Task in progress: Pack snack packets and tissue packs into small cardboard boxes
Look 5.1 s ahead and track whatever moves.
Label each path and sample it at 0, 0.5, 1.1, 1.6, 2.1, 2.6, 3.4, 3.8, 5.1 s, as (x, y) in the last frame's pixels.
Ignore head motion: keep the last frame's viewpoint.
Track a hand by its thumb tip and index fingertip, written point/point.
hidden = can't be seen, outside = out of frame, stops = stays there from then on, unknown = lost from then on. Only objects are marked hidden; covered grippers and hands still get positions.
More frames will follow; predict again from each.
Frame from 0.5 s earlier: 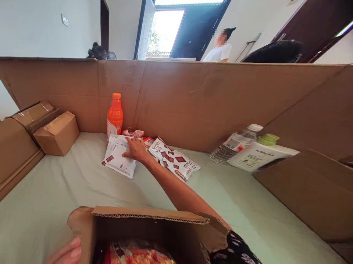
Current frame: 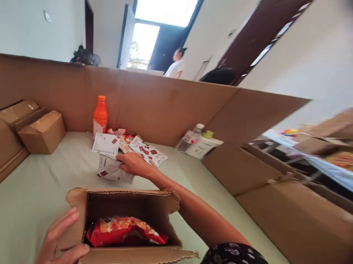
small taped cardboard box: hidden (131, 235) (114, 249) (120, 233) (138, 226) (147, 218) (132, 238) (109, 217) hidden
white packet with brown squares: (116, 169) (119, 182) (126, 208) (126, 207) (126, 207) (126, 207) hidden hidden hidden

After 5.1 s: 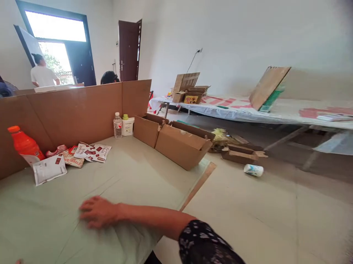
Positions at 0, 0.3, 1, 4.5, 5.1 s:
cardboard box with torn flaps: (184, 145) (181, 149) (145, 182) (41, 263) (41, 263)
red and beige snack pouch: (73, 158) (73, 158) (73, 158) outside outside
right hand: (87, 229)/(81, 219) (167, 140)/(166, 132) (152, 173)/(153, 177) outside outside

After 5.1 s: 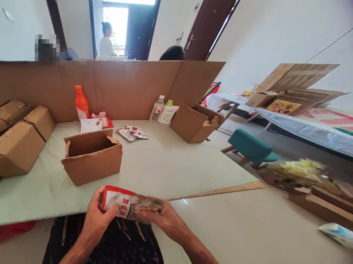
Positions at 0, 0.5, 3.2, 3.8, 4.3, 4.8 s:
cardboard box with torn flaps: (93, 158) (93, 158) (96, 159) (99, 165) stops
red and beige snack pouch: (131, 205) (168, 153) hidden hidden hidden hidden
white packet with brown squares: (136, 132) (136, 132) (137, 126) (86, 148) (95, 163) (102, 166)
left hand: (118, 204)/(111, 191) (83, 180)/(78, 161) (78, 178)/(95, 175) (82, 189)/(91, 176) (81, 186)/(90, 178) (84, 183)/(90, 174)
right hand: (139, 212)/(133, 207) (163, 158)/(164, 161) (137, 125)/(137, 131) (103, 141)/(97, 145) (112, 158)/(107, 163) (107, 139)/(105, 143)

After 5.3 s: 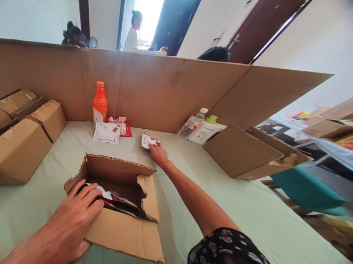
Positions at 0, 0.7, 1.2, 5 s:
cardboard box with torn flaps: (119, 202) (117, 201) (117, 194) (114, 211)
white packet with brown squares: (149, 142) (114, 180) (110, 188) hidden
white packet with brown squares: (107, 132) (107, 132) (107, 132) (247, 153)
left hand: (88, 231)/(104, 211) (90, 230)/(103, 212) (93, 226)/(104, 209) (102, 221)/(104, 227)
right hand: (149, 148)/(146, 148) (128, 183)/(119, 189) (120, 190)/(114, 176) (243, 175)/(230, 167)

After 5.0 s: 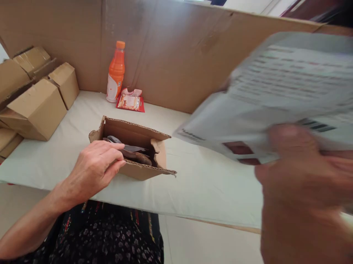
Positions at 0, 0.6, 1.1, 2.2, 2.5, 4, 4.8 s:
cardboard box with torn flaps: (132, 153) (134, 153) (134, 151) (120, 151) (118, 150) (98, 126) (73, 89)
white packet with brown squares: (276, 103) (135, 129) hidden hidden hidden hidden hidden
left hand: (122, 157)/(122, 163) (117, 150)/(118, 141) (111, 156)/(109, 154) (96, 144)/(94, 131) (98, 143)/(94, 129) (95, 136)/(95, 125) (87, 107)/(78, 97)
right hand: (263, 124)/(249, 123) (149, 129)/(145, 137) (130, 151)/(127, 156) (153, 132)/(143, 133) (174, 124)/(164, 118) (115, 133)/(116, 117) (111, 142)/(107, 133)

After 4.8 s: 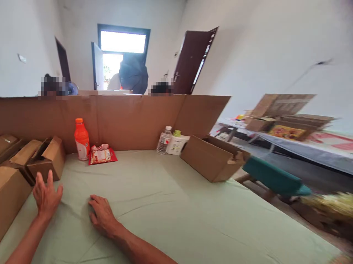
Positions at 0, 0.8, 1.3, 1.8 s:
small open cardboard box: (213, 158) (216, 153) (202, 164) (109, 210)
left hand: (60, 182)/(50, 172) (148, 249)/(152, 227) (152, 246)/(151, 224) (62, 242)/(58, 224)
right hand: (91, 216)/(86, 205) (218, 149)/(220, 138) (218, 163)/(216, 167) (137, 202)/(137, 207)

